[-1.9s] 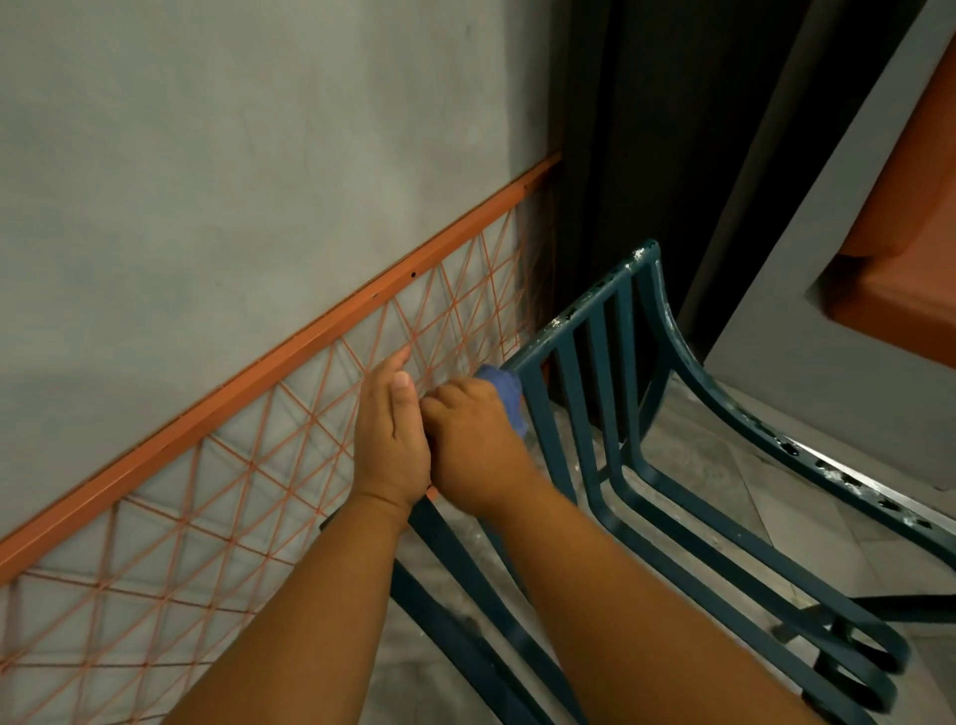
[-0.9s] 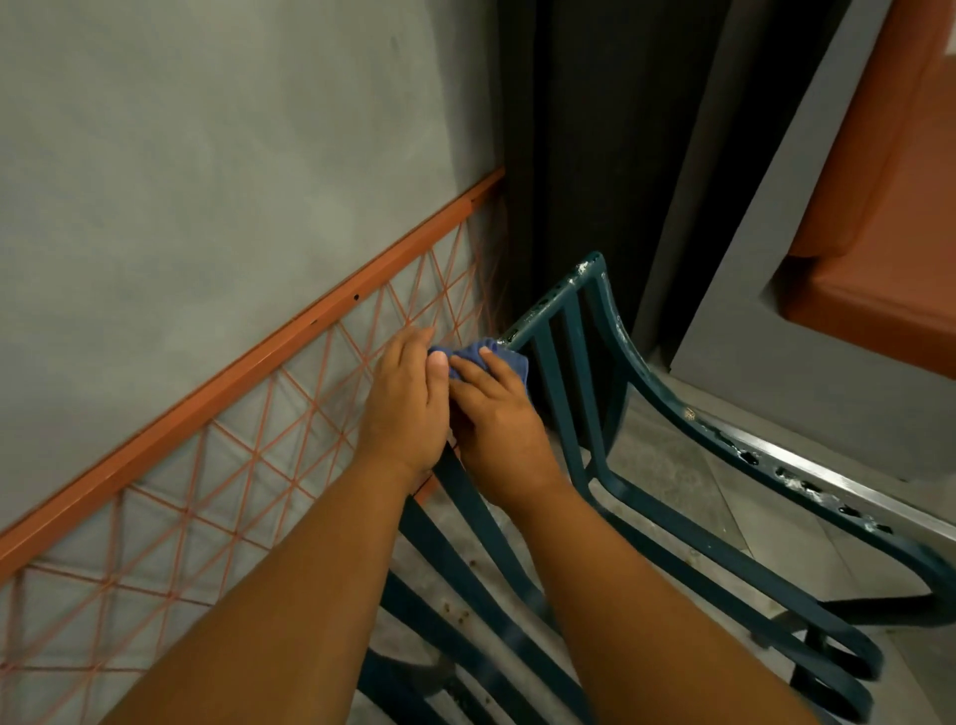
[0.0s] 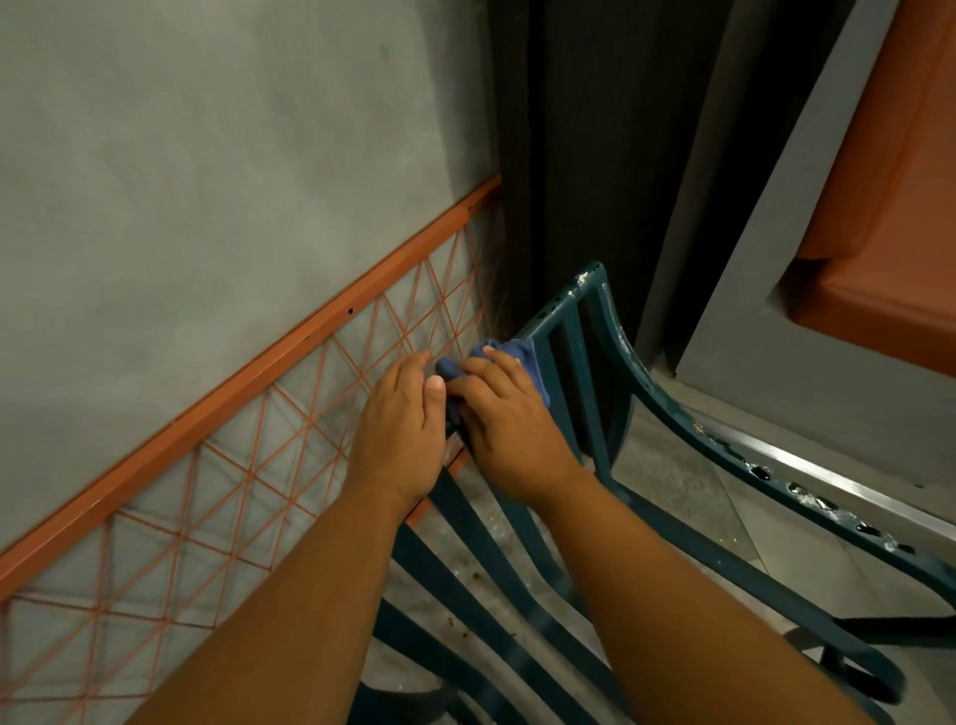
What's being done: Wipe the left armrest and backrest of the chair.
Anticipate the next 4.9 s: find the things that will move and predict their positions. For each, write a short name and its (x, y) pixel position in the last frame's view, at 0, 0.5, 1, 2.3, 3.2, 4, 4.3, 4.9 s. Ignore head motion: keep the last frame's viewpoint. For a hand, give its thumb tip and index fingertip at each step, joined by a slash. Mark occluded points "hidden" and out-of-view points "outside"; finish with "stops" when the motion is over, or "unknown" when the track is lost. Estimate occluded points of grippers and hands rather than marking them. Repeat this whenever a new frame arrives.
blue cleaning cloth: (500, 368) (523, 371) (480, 370) (550, 296) (551, 290) (604, 289) (603, 292) (584, 311)
left hand: (432, 372)/(424, 346) (421, 366)/(420, 340) (444, 380)/(433, 344) (500, 335)/(484, 304) stops
right hand: (461, 409)/(444, 391) (434, 388)/(443, 394) (483, 374)/(472, 359) (508, 316)/(503, 314) (530, 308)/(519, 313) (527, 292)/(526, 300) (525, 294)/(527, 313) (559, 262)/(569, 265)

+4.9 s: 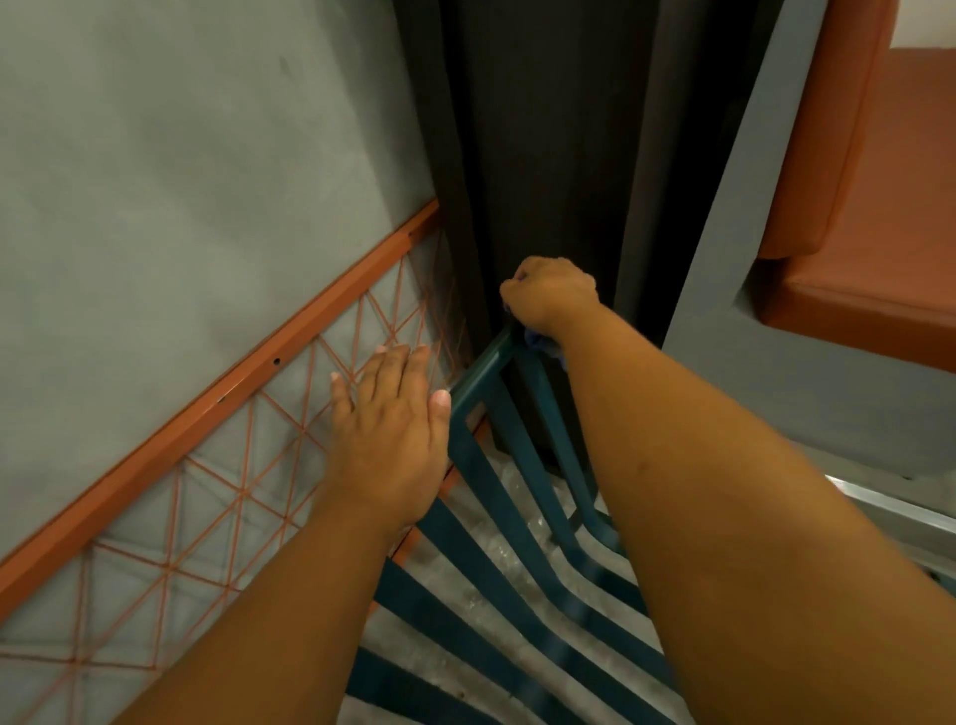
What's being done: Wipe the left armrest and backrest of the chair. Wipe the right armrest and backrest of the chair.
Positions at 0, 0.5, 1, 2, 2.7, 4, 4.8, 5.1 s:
blue cleaning cloth: (542, 338) (509, 289) (551, 384) (612, 376) (545, 303) (607, 369) (614, 395) (576, 322)
left hand: (436, 383)/(419, 340) (436, 382)/(422, 333) (447, 386)/(432, 336) (518, 347)/(509, 300) stops
right hand: (508, 285)/(521, 288) (514, 283)/(502, 281) (546, 397)/(562, 372) (633, 353)/(638, 328) (541, 278)/(533, 264) (593, 409)/(613, 346) (609, 446)/(615, 375) (582, 312)/(568, 309)

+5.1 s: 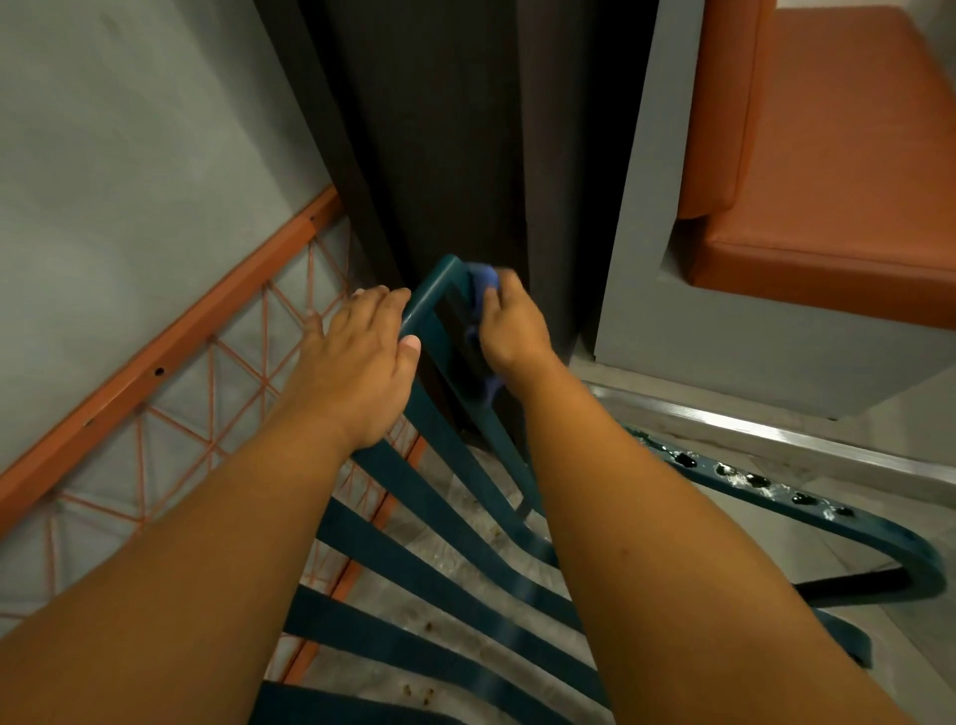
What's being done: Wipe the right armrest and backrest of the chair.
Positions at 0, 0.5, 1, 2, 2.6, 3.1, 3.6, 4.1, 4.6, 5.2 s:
blue cleaning cloth: (482, 296) (514, 331) (515, 359) (538, 356) (644, 432) (656, 444) (699, 466) (578, 412) (572, 398) (660, 445)
left hand: (408, 330)/(400, 281) (411, 330)/(404, 281) (409, 328)/(402, 278) (490, 354)/(512, 293) (488, 384)/(523, 333) (490, 383)/(524, 333) (487, 392)/(525, 336) stops
right hand: (486, 284)/(474, 282) (519, 331)/(514, 332) (520, 409)/(501, 376) (512, 394)/(520, 331) (604, 445)/(626, 388) (604, 444)/(627, 386) (638, 464)/(658, 404) (587, 416)/(587, 372) (555, 403)/(564, 372) (653, 484)/(637, 416)

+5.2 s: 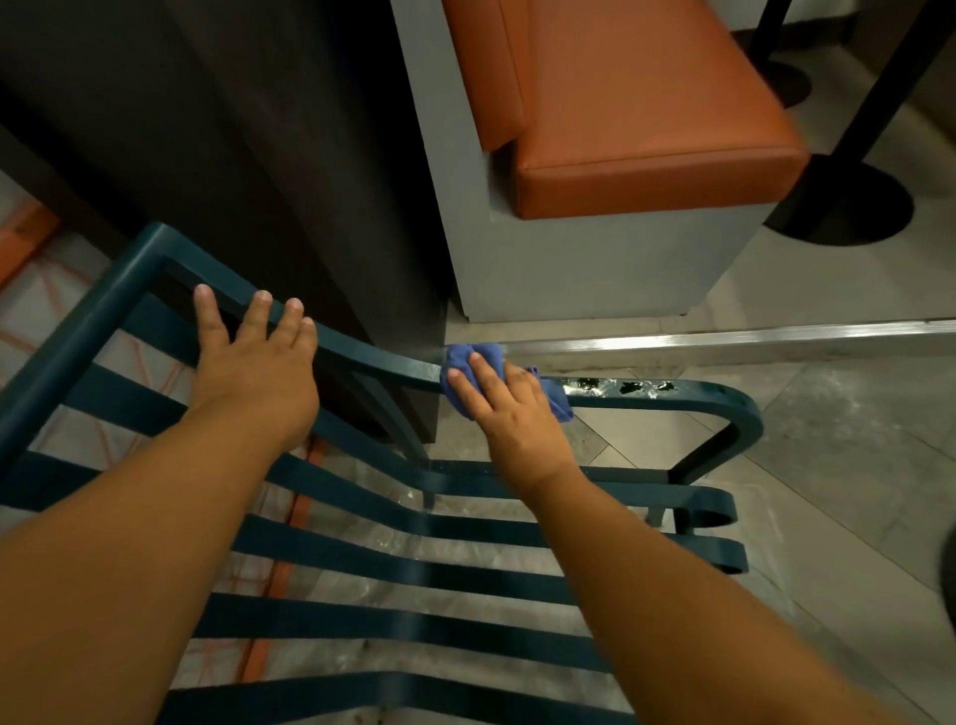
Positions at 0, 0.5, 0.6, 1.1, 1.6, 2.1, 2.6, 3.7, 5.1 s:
blue cleaning cloth: (490, 378) (519, 375) (528, 377) (593, 381) (631, 390) (682, 396) (631, 397) (686, 384) (721, 404)
left hand: (278, 380)/(307, 306) (440, 432)/(478, 357) (448, 434)/(485, 362) (454, 445)/(481, 363) (450, 448)/(484, 363) (453, 449)/(486, 361) (453, 453)/(487, 361) (572, 438)/(596, 357) (601, 380)/(606, 377)
right hand: (496, 421)/(457, 356) (503, 408)/(484, 348) (523, 404)/(507, 348) (575, 391)/(566, 344) (589, 390)/(583, 341) (630, 389)/(628, 347) (573, 390)/(567, 346) (667, 416)/(654, 367) (724, 368)/(706, 374)

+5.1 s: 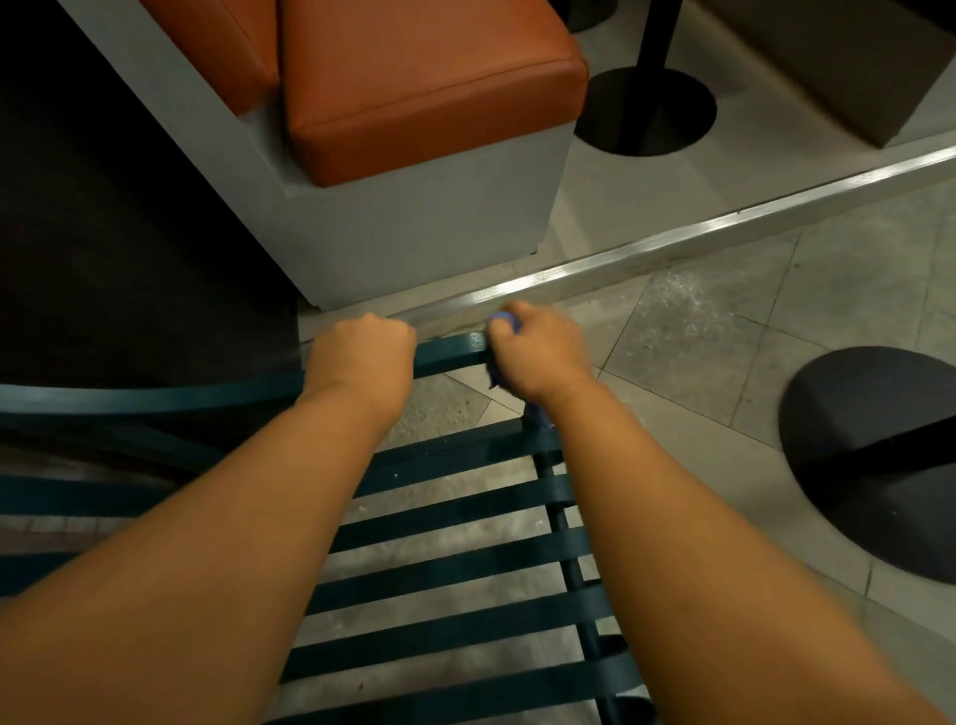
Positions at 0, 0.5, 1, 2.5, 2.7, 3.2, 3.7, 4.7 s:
blue cleaning cloth: (508, 351) (482, 361) (519, 349) (536, 348) (557, 393) (554, 391) (557, 385) (535, 412)
left hand: (379, 359)/(390, 353) (380, 361)/(389, 355) (397, 357)/(394, 346) (437, 365)/(425, 337) (425, 350)/(427, 336) (428, 347)/(431, 337) (427, 348)/(428, 335) (446, 374)/(437, 337)
right hand: (499, 315)/(491, 323) (455, 320)/(459, 338) (520, 331)/(507, 318) (543, 350)/(531, 326) (566, 367)/(547, 367) (576, 378)/(557, 369) (574, 358)/(556, 353) (526, 413)/(529, 424)

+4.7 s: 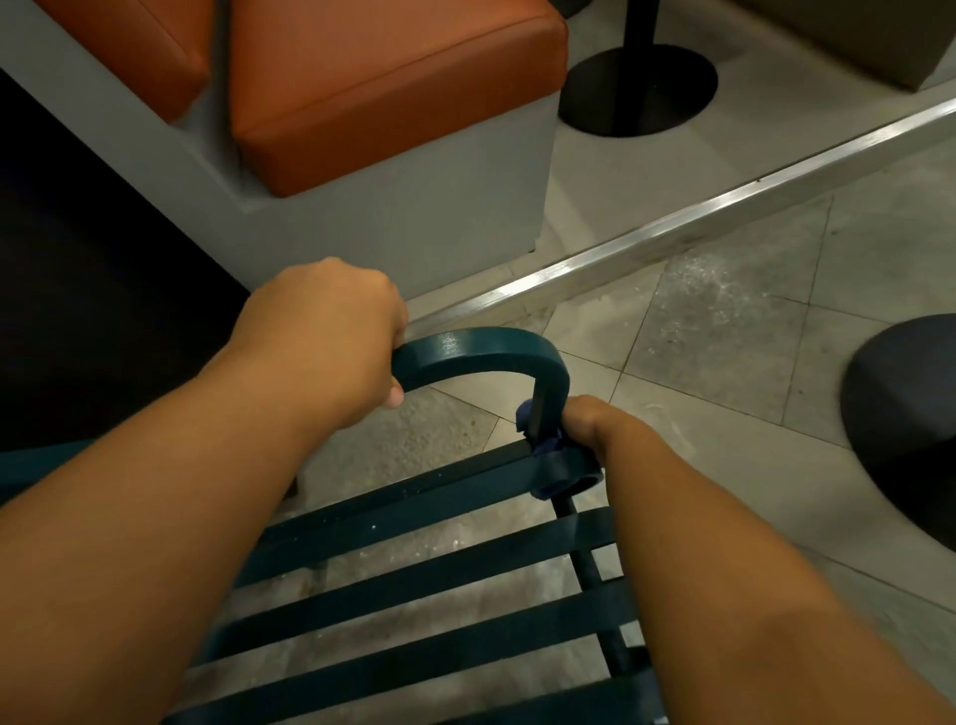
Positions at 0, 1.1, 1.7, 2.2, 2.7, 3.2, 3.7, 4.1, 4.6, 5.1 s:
blue cleaning cloth: (541, 431) (576, 409) (328, 550) (221, 579) (367, 527) (614, 470) (365, 639) (493, 643) outside hidden
left hand: (403, 393)/(390, 345) (239, 497)/(156, 382) outside outside (231, 639)/(234, 546) outside/(357, 651) outside/(294, 705) outside outside unknown
right hand: (529, 433)/(535, 446) (588, 451)/(581, 439) (317, 609)/(298, 518) (245, 635)/(198, 562) (401, 560)/(359, 498) (594, 496)/(627, 463) (375, 716)/(317, 643) (476, 714)/(461, 602) outside/(123, 711) unknown

